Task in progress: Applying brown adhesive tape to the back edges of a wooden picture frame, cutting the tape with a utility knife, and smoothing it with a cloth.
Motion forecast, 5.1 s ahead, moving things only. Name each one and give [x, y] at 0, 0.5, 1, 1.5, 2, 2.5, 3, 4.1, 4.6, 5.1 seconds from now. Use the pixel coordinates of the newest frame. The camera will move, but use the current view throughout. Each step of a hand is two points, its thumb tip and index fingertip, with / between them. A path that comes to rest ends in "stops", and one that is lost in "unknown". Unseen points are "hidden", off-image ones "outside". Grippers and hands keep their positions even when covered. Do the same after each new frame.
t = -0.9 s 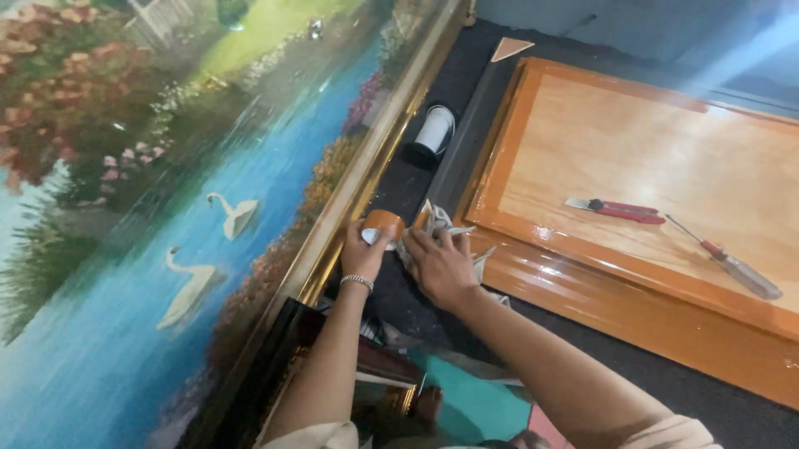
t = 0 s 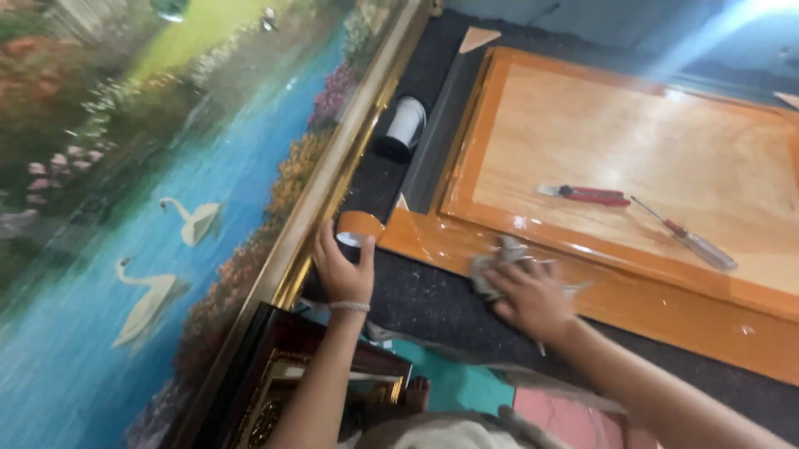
roll of brown tape: [358, 228] [365, 233] [365, 233] [365, 233] [365, 233] [365, 233] [365, 230] [362, 220] [443, 240] [719, 315]
crumpled grey cloth: [509, 268] [514, 270] [737, 348] outside outside outside stops
red utility knife: [586, 195] [586, 195] [586, 195] [586, 195] [586, 195] [586, 195] [539, 197] [369, 288] [509, 280] [791, 373]
left hand: [371, 236]/[330, 219] [463, 277]/[454, 242] [632, 342]/[628, 292] [750, 393]/[792, 352] [742, 389]/[782, 354] [594, 269]/[594, 264] [373, 253]/[338, 230] [370, 223]/[350, 201] [461, 254]/[430, 223] [759, 367]/[702, 314]
right hand: [498, 305]/[486, 275] [492, 302]/[484, 271] [706, 346]/[712, 324] outside outside [695, 238]/[701, 222] [526, 220]/[534, 216] [362, 267]/[354, 283] [492, 269]/[478, 253] [772, 357]/[773, 353]

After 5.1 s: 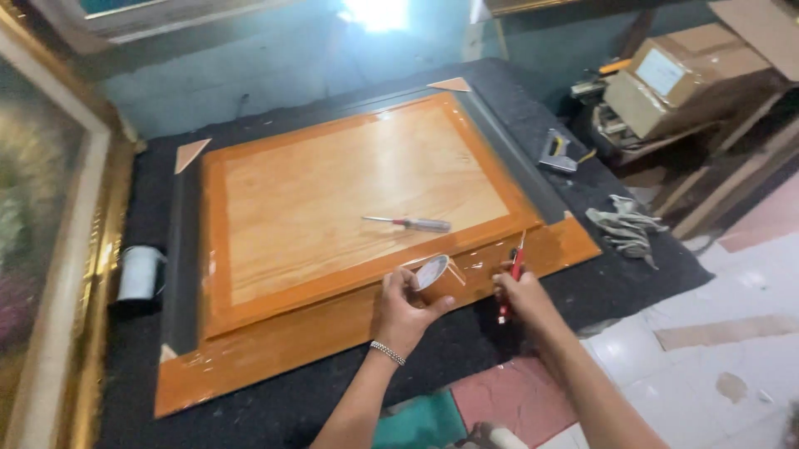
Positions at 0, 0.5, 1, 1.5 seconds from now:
roll of brown tape: [434, 277] [515, 248] [562, 228] [597, 186]
red utility knife: [513, 277] [601, 229] [619, 236] [619, 236]
left hand: [456, 307]/[410, 291] [533, 266]/[510, 250] [563, 251]/[563, 216] [620, 259]/[625, 244]
right hand: [493, 276]/[499, 269] [612, 237]/[611, 220] [575, 222]/[564, 210] [639, 164]/[629, 172]

